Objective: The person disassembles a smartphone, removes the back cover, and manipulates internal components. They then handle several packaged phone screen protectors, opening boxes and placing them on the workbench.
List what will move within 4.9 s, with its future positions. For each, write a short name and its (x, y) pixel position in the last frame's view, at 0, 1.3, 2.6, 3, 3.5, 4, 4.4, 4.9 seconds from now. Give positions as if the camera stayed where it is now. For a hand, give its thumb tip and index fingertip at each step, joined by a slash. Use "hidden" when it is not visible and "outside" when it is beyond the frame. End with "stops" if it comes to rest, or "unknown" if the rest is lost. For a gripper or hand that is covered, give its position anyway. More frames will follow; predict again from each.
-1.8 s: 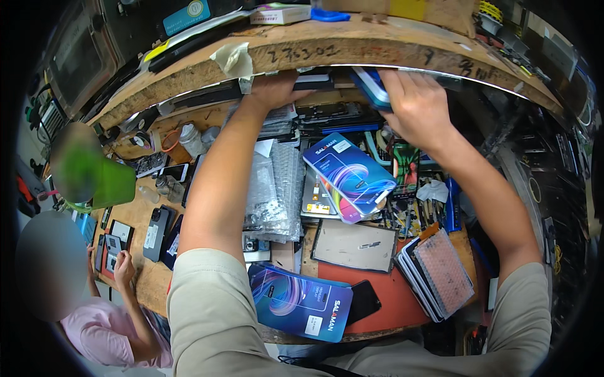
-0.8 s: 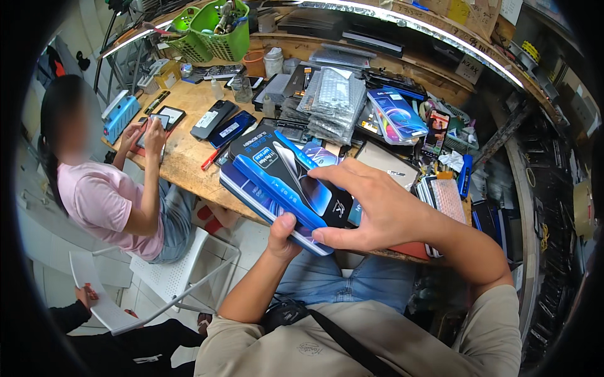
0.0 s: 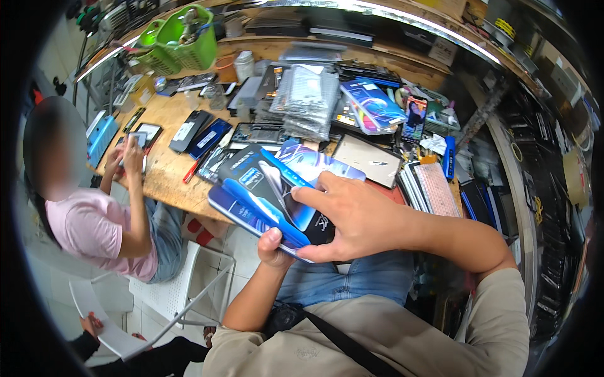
blue Salaman screen box: (250, 215) (283, 139) (399, 48) hidden hidden hidden hidden hidden
teal Salaman screen box: hidden (285, 184) (246, 94) (246, 108) (262, 101) (272, 90) (272, 90) (297, 103)
left hand: (277, 233)/(295, 184) (250, 156)/(282, 130) (202, 91)/(249, 60) (207, 102)/(250, 73) (225, 97)/(265, 74) (248, 102)/(281, 69) (247, 104)/(272, 71) (287, 118)/(284, 86)
right hand: (306, 252)/(301, 197) (342, 157)/(337, 114) (395, 60)/(414, 55) (375, 45)/(393, 47) (335, 71)/(343, 51) (312, 124)/(304, 88) (301, 118)/(301, 84) (327, 157)/(315, 94)

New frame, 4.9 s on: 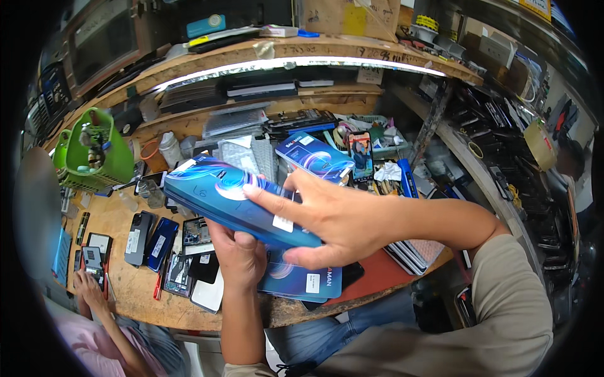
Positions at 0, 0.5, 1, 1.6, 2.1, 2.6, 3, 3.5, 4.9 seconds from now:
teal Salaman screen box: (241, 203) (313, 81) hidden hidden hidden hidden hidden hidden hidden
blue Salaman box with white sides: (297, 276) (297, 276) (297, 276) (265, 191) (254, 195) (326, 86) hidden hidden hidden
black and blue GX screen box: hidden hidden hidden (301, 269) (301, 269) (301, 269) (301, 269) (301, 269) (262, 198)
left hand: (238, 235)/(219, 179) (196, 206)/(189, 189) (176, 209)/(172, 200) (260, 225)/(242, 168) (256, 224)/(241, 169) (212, 199)/(215, 183) (225, 202)/(222, 191) (218, 207)/(216, 197) (253, 223)/(243, 176)
right hand: (295, 252)/(258, 184) (305, 85)/(327, 76) (305, 218)/(296, 180) (303, 241)/(281, 179) (283, 250)/(271, 181) (321, 107)/(338, 86) (305, 75)/(322, 56) (311, 82)/(307, 77) (292, 228)/(278, 183)

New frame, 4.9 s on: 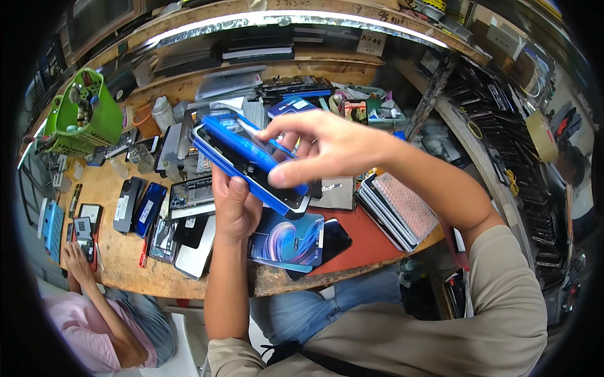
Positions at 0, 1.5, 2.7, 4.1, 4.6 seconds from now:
teal Salaman screen box: (283, 239) (283, 239) (251, 225) hidden hidden
left hand: (236, 180)/(232, 135) (222, 166)/(224, 155) (246, 255)/(240, 207) (220, 283)/(217, 277) (214, 276)/(212, 269)
right hand: (276, 187)/(266, 142) (308, 36)/(324, 27) (306, 257)/(277, 215) (311, 20)/(321, 10) (288, 90)/(287, 74)

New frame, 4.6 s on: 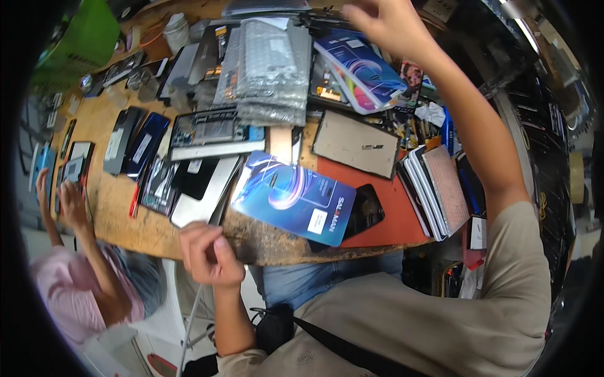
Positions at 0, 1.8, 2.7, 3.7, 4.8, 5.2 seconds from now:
blue Salaman screen box: (293, 198) outside hidden hidden hidden hidden
black and blue GX screen box: hidden (281, 202) (276, 201) (296, 193) hidden hidden
left hand: (216, 242)/(214, 233) (217, 243)/(214, 232) (223, 241)/(222, 233) (285, 233)/(288, 163) (356, 132)/(361, 121) (362, 158)/(371, 147)
right hand: (338, 23)/(336, 6) outside (304, 221)/(292, 168) (361, 225)/(317, 166) outside (383, 0)/(382, 2)

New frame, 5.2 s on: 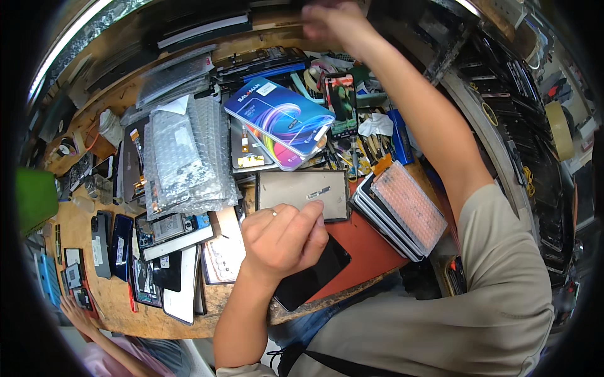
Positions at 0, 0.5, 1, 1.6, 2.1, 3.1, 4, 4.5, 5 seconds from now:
blue Salaman screen box: (279, 114) (294, 88) (277, 112) (304, 20) (245, 158) hidden hidden hidden hidden
rainbow Salaman screen box: (280, 151) (280, 151) (282, 148) (298, 40) (246, 215) (266, 168) outside hidden hidden
left hand: (312, 214)/(316, 203) (279, 170)/(280, 155) (278, 174)/(265, 147) (287, 168)/(268, 148) (199, 191)/(238, 144) (249, 209)/(288, 164) (327, 204)/(323, 163) (336, 216)/(335, 186) (329, 218)/(329, 189)
right hand: (303, 18)/(304, 18) (310, 130)/(321, 84) (315, 144)/(287, 120) (334, 51)/(330, 27) (316, 196)/(299, 182) (259, 1)/outside (373, 12)/outside outside outside

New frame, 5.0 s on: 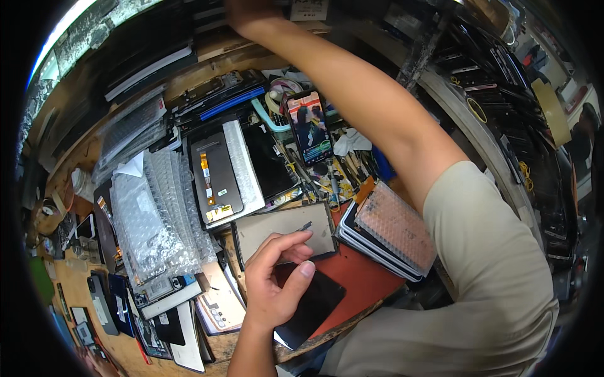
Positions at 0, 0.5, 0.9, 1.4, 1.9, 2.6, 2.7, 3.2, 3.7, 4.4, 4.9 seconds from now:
stack of phone screen assemblies: hidden hidden hidden hidden hidden (347, 85) (339, 124) (275, 286) (290, 264) (293, 264) (288, 264)
plastic-wrapped phone screen: hidden hidden hidden hidden hidden (354, 51) (344, 85) (256, 253) (245, 223) (301, 218) (284, 237)
left hand: (311, 264)/(306, 233) (303, 253)/(300, 231) (297, 247)/(293, 227) (301, 248)/(297, 229) (299, 249)/(297, 230) (281, 237)/(270, 200) (275, 243)/(253, 188) (215, 253)/(268, 203) (224, 242)/(259, 204) (203, 256)/(244, 201) (208, 248)/(237, 201)
right hand: (219, 1)/outside outside outside outside outside (375, 104)/(358, 74) (376, 154)/(362, 123) (318, 329)/(289, 302) (246, 254)/(262, 204) (304, 243)/(286, 192) (310, 273)/(295, 224)

